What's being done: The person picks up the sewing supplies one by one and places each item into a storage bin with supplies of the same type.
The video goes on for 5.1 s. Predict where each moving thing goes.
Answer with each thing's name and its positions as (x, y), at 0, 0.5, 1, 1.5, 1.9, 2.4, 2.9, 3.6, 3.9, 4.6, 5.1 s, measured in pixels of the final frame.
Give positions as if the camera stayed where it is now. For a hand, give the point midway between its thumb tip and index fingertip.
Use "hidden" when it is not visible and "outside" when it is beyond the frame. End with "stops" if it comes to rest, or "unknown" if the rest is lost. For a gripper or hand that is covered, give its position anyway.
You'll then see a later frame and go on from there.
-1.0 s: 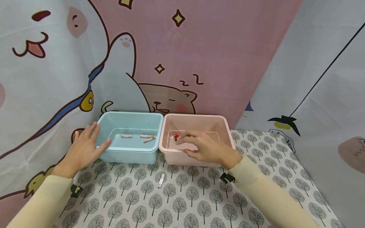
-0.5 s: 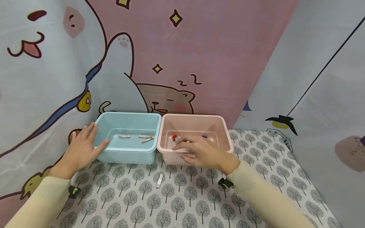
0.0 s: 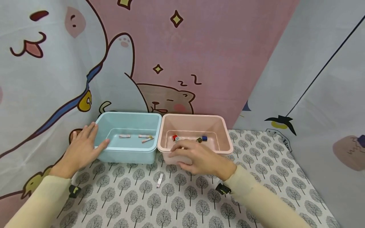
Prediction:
right hand: (177, 161) (171, 171) (167, 177) (164, 182) (162, 184) (161, 186) (160, 188) (161, 185) (161, 185) (160, 181) (157, 180)

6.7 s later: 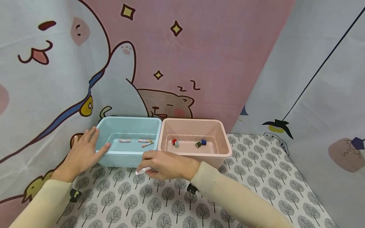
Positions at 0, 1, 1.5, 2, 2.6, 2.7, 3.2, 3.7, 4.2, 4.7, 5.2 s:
small white needle tube: (143, 170) (139, 157) (137, 148) (137, 140) (135, 133) (135, 132) (132, 125) (130, 121) (137, 143) stops
right hand: (146, 174) (141, 160) (139, 151) (139, 142) (137, 134) (136, 133) (134, 126) (133, 122) (138, 128) (141, 128) (150, 132)

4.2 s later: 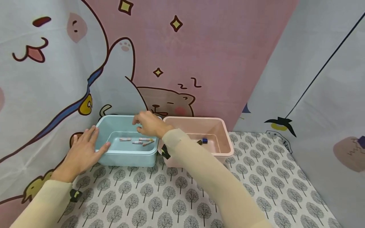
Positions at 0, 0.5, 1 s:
right hand: (138, 127) (141, 127) (149, 131)

